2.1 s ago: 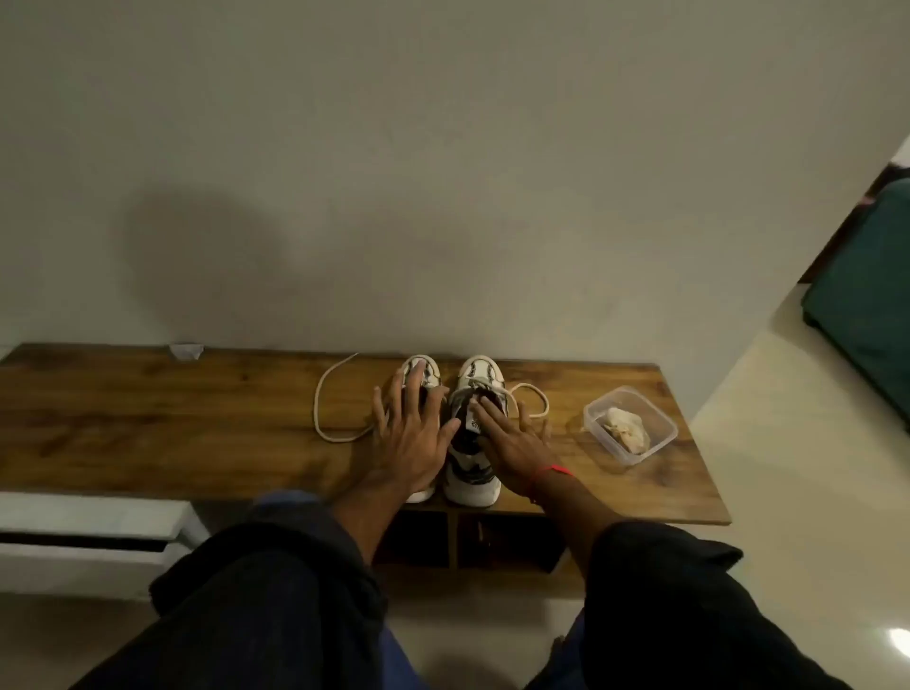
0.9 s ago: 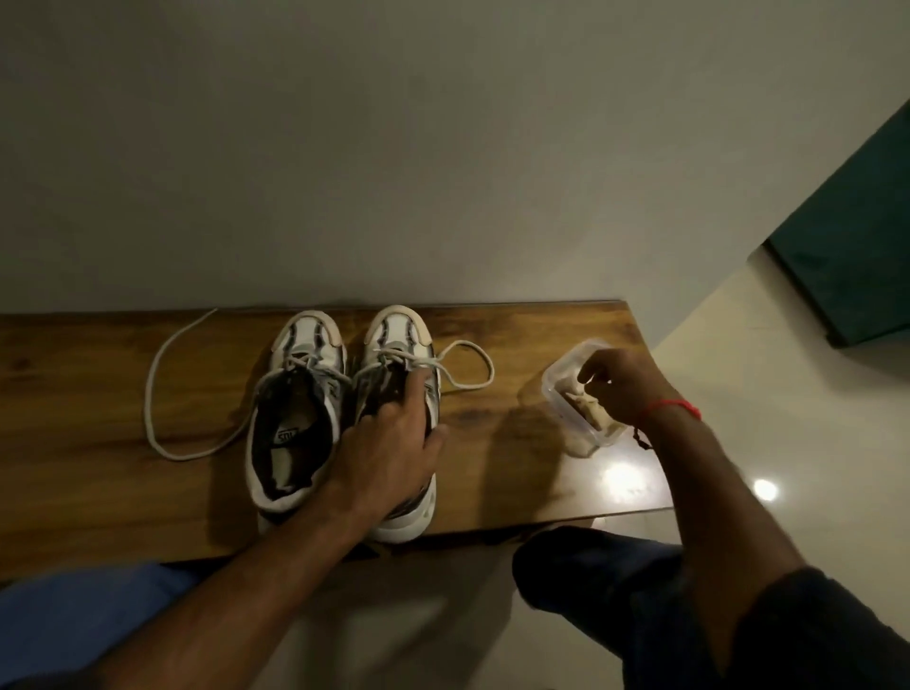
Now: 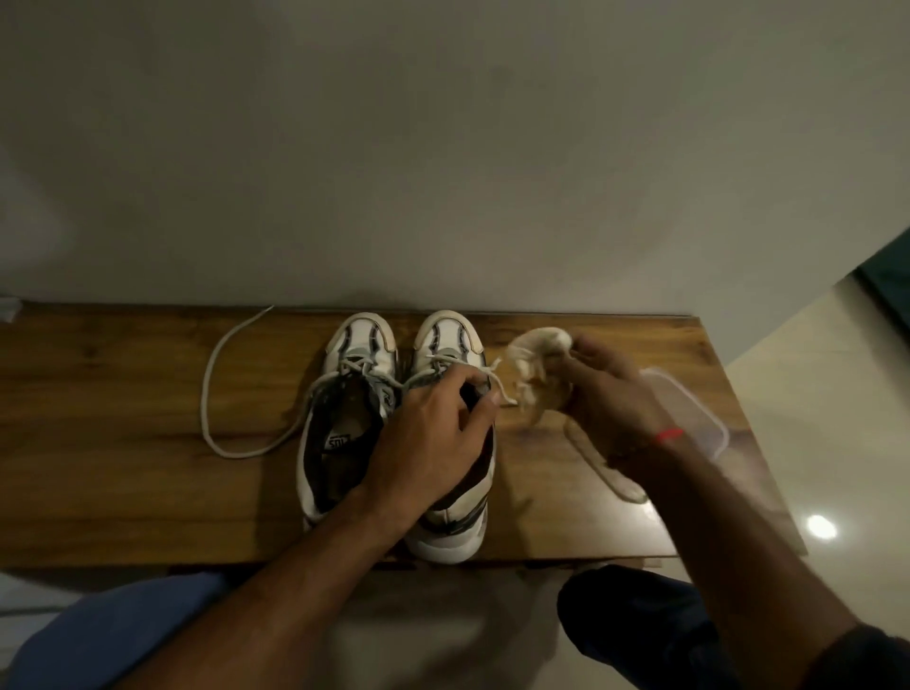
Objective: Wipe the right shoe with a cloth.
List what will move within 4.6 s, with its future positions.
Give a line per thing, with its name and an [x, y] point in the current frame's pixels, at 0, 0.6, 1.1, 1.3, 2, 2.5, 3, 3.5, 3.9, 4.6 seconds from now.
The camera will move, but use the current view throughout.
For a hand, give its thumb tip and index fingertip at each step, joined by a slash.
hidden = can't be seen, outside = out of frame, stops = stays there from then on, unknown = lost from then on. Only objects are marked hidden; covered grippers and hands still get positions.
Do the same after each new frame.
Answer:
white and black sneaker: [449, 434] [449, 434] [449, 434] [449, 434] [449, 437] [457, 424] [453, 423] [455, 417] [477, 468] [476, 466]
crumpled beige cloth: [537, 364] [474, 377] [463, 377] [477, 390] [520, 366] [561, 341] [524, 395] [433, 439] [509, 390] [491, 402]
left hand: [495, 388]/[484, 371] [451, 350]/[459, 345] [436, 342]/[442, 330] [449, 342]/[462, 329] [490, 390]/[470, 424] [477, 410]/[479, 404] [449, 406]/[452, 394] [410, 346]/[455, 392] [461, 369]/[457, 379] [467, 379]/[490, 418]
right hand: [552, 360]/[535, 347] [513, 362]/[500, 348] [516, 346]/[497, 345] [510, 365]/[487, 367] [564, 356]/[547, 372] [596, 315]/[560, 322] [554, 374]/[530, 349] [453, 471]/[417, 440] [532, 390]/[517, 376] [519, 400]/[505, 385]

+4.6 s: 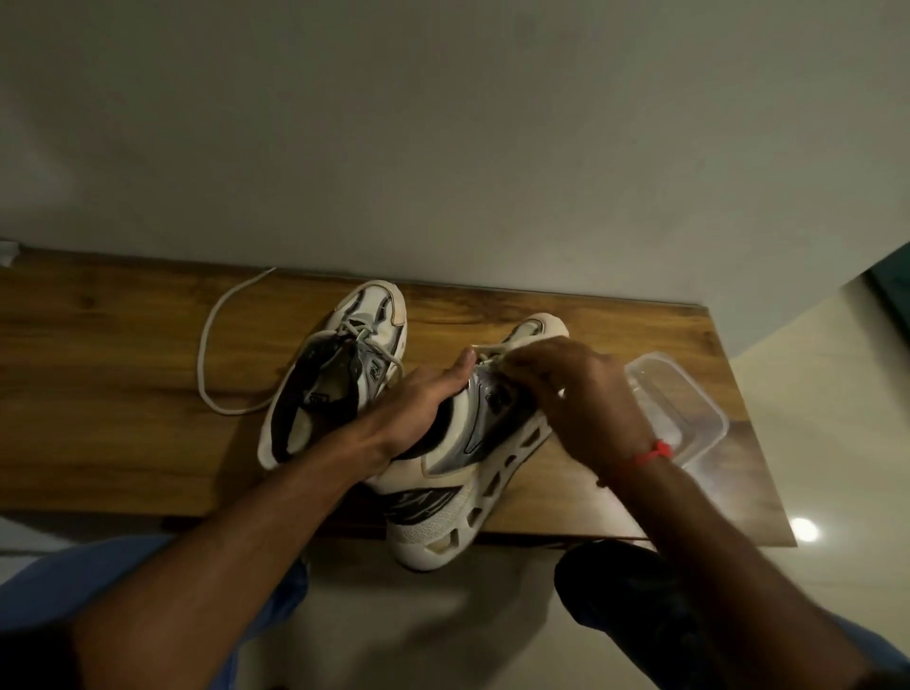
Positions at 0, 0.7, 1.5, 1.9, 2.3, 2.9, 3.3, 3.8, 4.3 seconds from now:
crumpled beige cloth: [498, 364] [504, 362] [520, 356] [520, 355] [518, 374] [508, 366] [518, 360] [509, 362] [508, 383]
left hand: [472, 347]/[493, 389] [491, 352]/[484, 378] [466, 342]/[476, 352] [459, 350]/[482, 383] [456, 342]/[486, 375] [470, 353]/[485, 360] [456, 339]/[462, 346] [475, 348]/[475, 359] [490, 355]/[489, 384]
right hand: [523, 372]/[510, 356] [525, 380]/[510, 367] [541, 354]/[529, 346] [543, 354]/[531, 345] [524, 386]/[511, 374] [527, 365]/[518, 354] [534, 361]/[527, 336] [528, 366]/[517, 356] [521, 387]/[504, 382]

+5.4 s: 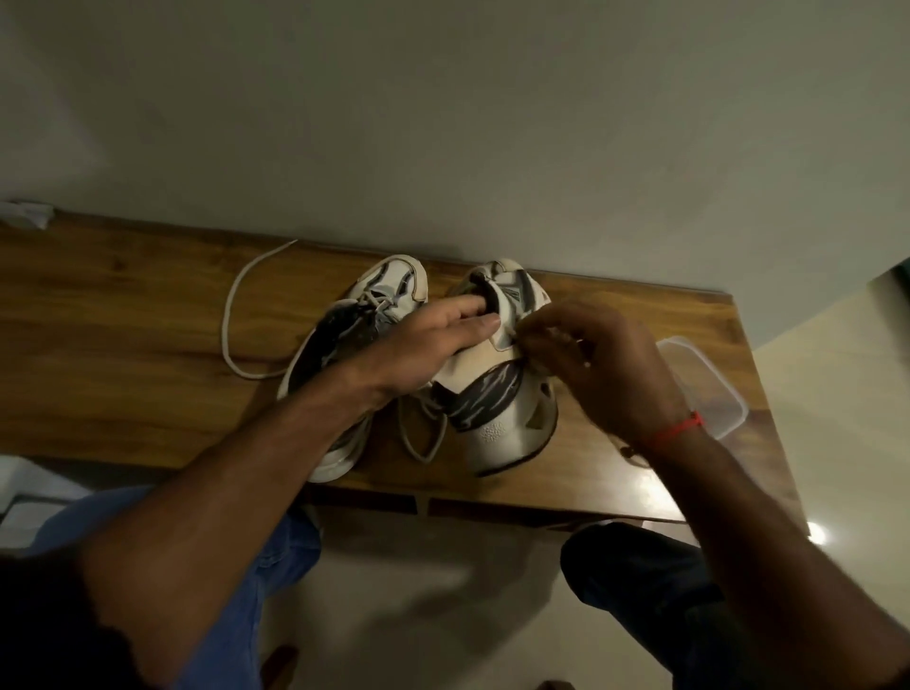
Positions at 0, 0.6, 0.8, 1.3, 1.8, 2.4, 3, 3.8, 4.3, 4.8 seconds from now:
crumpled beige cloth: [520, 346] [488, 352] [476, 355] [521, 338] [471, 356] [482, 339] [517, 323] [520, 335] [498, 351] [525, 345]
left hand: [492, 320]/[513, 318] [476, 302]/[491, 306] [481, 303]/[491, 300] [447, 260]/[507, 320] [441, 253]/[517, 327] [431, 246]/[508, 319] [456, 247]/[495, 307] [478, 277]/[494, 318] [490, 311]/[499, 310] [489, 317]/[502, 309]
right hand: [532, 337]/[519, 320] [473, 391]/[461, 377] [493, 374]/[483, 359] [528, 333]/[521, 322] [481, 371]/[470, 361] [490, 367]/[483, 355] [547, 334]/[531, 324] [529, 334]/[519, 320] [518, 370]/[507, 363] [537, 347]/[526, 334]

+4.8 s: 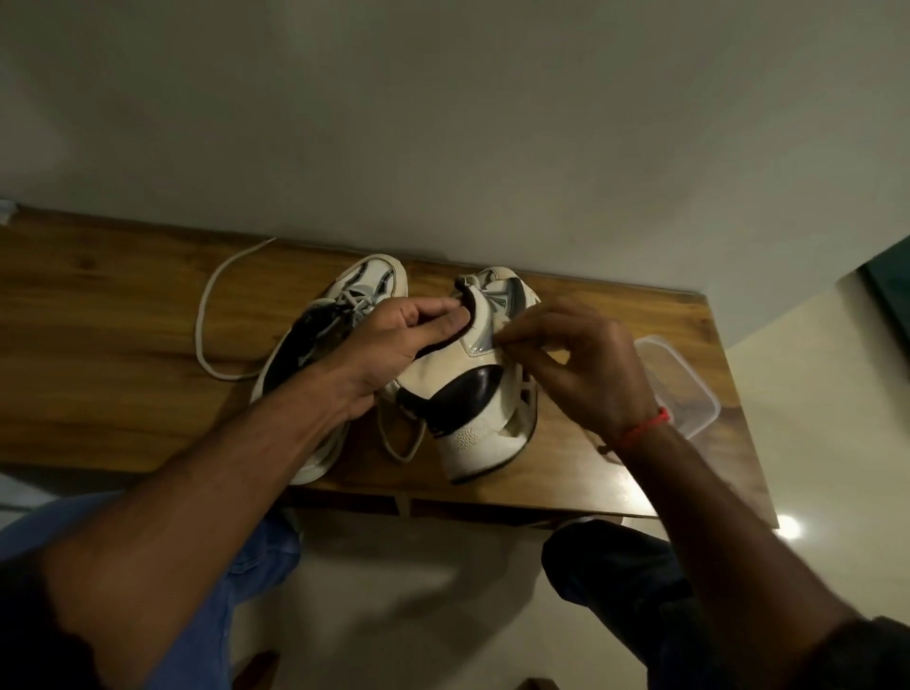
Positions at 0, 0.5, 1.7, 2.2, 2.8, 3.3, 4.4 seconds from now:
white and black sneaker: [471, 373] [478, 398] [463, 409] [454, 408] [499, 404] [481, 374] [464, 439]
crumpled beige cloth: [502, 343] [521, 325] hidden [573, 344] [549, 323] [554, 338] [552, 289]
left hand: [466, 316]/[480, 307] [479, 374]/[493, 351] [458, 330]/[464, 363] [461, 340]/[475, 341] [483, 327]/[490, 332] [520, 406]/[553, 303] [471, 309]/[462, 335]
right hand: [513, 345]/[503, 333] [534, 324]/[531, 309] [434, 409]/[420, 402] [591, 342]/[579, 341] [532, 325]/[532, 315] [527, 343]/[523, 331] [566, 300]/[571, 273]

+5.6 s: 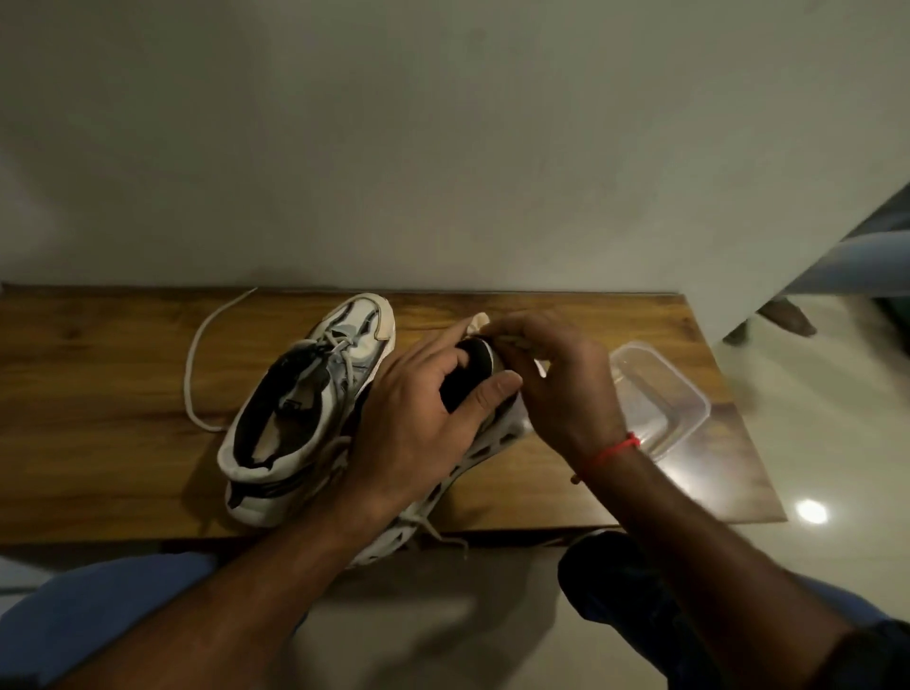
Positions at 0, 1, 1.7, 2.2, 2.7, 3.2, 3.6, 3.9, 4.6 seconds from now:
white and black sneaker: [448, 441] [470, 363] [454, 355] [458, 352] [450, 373] [492, 384] [458, 381] [482, 399] [481, 402]
crumpled beige cloth: [478, 326] [459, 327] [462, 303] [481, 297] [457, 342] [478, 295] [406, 401] [455, 323] [447, 343]
left hand: [505, 367]/[489, 370] [414, 289]/[440, 258] [418, 276]/[445, 257] [422, 260]/[447, 263] [457, 296]/[474, 290] [430, 271]/[444, 277] [375, 316]/[384, 322] [402, 309]/[410, 309] [399, 306]/[408, 305]
right hand: [500, 340]/[488, 323] [481, 354]/[469, 339] [472, 333]/[465, 322] [511, 304]/[501, 294] [466, 361]/[455, 346] [498, 323]/[490, 310] [427, 433]/[410, 410] [483, 329]/[478, 316] [462, 347]/[452, 338]

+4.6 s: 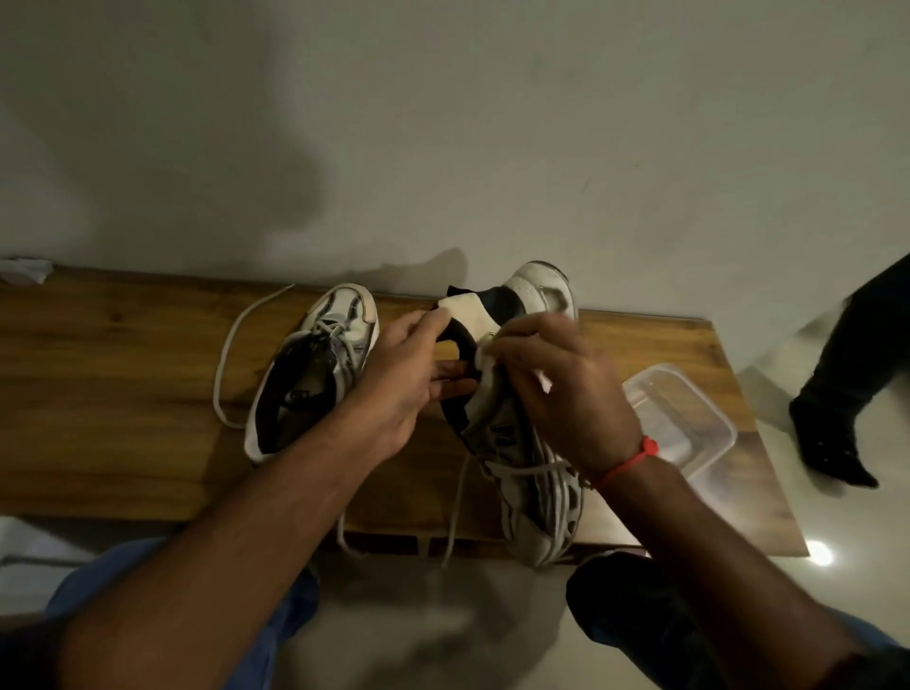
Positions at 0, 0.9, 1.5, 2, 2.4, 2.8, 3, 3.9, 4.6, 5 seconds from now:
white and black sneaker: [515, 410] [495, 424] [473, 450] [465, 445] [464, 465] [448, 459] [436, 451] [430, 457] [434, 478] [433, 472]
crumpled beige cloth: [489, 350] [467, 398] [488, 371] [511, 350] [439, 404] [507, 367] [492, 380] [513, 379] [481, 400] [461, 413]
left hand: [443, 311]/[449, 311] [455, 342]/[466, 341] [486, 366]/[501, 365] [484, 367]/[504, 362] [470, 364]/[487, 365] [478, 380]/[490, 375] [461, 370]/[472, 363] [463, 390]/[474, 359] [442, 395]/[443, 412] [452, 376]/[444, 389]
right hand: [504, 355]/[493, 346] [493, 411]/[476, 392] [509, 372]/[499, 365] [530, 353]/[521, 346] [446, 443]/[430, 423] [534, 372]/[515, 359] [503, 391]/[490, 383] [529, 377]/[515, 368] [502, 404]/[490, 386] [462, 420]/[457, 404]

